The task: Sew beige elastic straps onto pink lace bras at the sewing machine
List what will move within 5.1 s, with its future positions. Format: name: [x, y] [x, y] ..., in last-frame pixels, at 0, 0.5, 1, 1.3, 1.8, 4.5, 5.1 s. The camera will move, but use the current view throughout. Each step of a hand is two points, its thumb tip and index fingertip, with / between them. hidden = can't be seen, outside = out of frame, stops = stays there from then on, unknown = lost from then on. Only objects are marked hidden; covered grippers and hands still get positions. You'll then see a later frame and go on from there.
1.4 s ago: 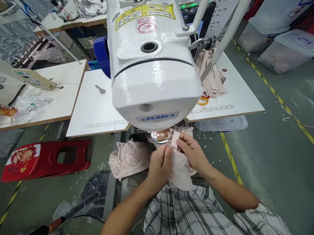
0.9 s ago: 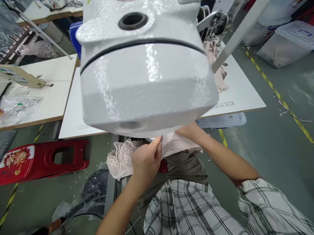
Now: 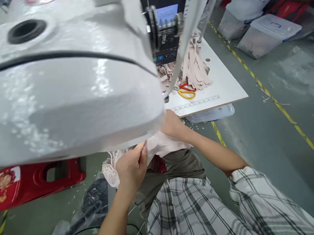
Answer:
pink lace bra: [164, 144] [165, 145] [169, 144] [167, 145] [167, 153] [226, 171] [181, 166]
left hand: [145, 146]/[147, 142] [145, 148]/[147, 142] [149, 148]/[152, 143] [148, 149]/[151, 144] [144, 154]/[148, 149] unknown
right hand: [148, 121]/[149, 121] [149, 121]/[151, 122] [152, 120]/[155, 122] [152, 120]/[156, 122] [158, 129]/[160, 134] [246, 225]/[224, 203] [193, 199]/[192, 199]

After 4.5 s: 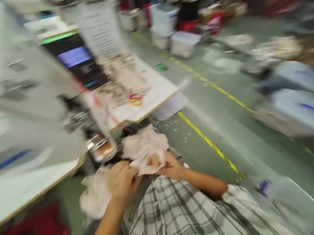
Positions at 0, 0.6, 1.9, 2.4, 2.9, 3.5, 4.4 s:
pink lace bra: [146, 150] [125, 163] [137, 157] [144, 163] [143, 158] [142, 155] [116, 172]
beige elastic strap: hidden hidden hidden hidden hidden [122, 88] [118, 152]
right hand: [158, 178]/[151, 173] [138, 184]/[139, 183] [157, 140]/[151, 141] [155, 144]/[156, 143] [153, 140]/[159, 141] [123, 91]/[126, 94] [114, 164]/[120, 165]

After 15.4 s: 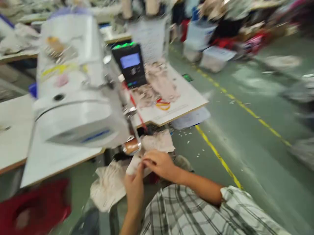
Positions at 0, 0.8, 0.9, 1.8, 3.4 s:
pink lace bra: [150, 149] [135, 163] [137, 162] [140, 157] [125, 158]
beige elastic strap: hidden [138, 168] [139, 167] [139, 161] [125, 147]
right hand: [142, 165]/[140, 166] [145, 169]/[145, 173] [144, 170]/[146, 173] [150, 163]/[148, 162] [135, 148]/[138, 148]

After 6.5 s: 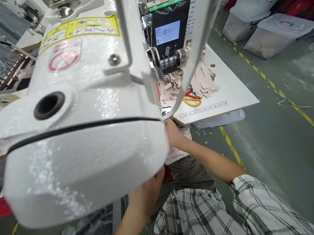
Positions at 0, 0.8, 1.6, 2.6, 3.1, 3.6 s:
red and yellow scissors: [191, 99] [191, 99] [191, 99] [191, 99] [191, 99] [199, 126]
pink lace bra: [177, 151] [172, 155] [183, 165] [164, 166] [172, 160] [160, 166]
beige elastic strap: hidden hidden [177, 160] [159, 168] [160, 168] [150, 180]
left hand: [158, 163]/[152, 147] [156, 163]/[149, 148] [169, 186]/[168, 176] [161, 172]/[164, 181] [163, 167]/[161, 177] [150, 169]/[153, 173]
right hand: [151, 128]/[147, 126] [156, 129]/[156, 122] [178, 171]/[181, 176] [164, 171]/[161, 164] [179, 134]/[174, 133] [195, 126]/[194, 120]

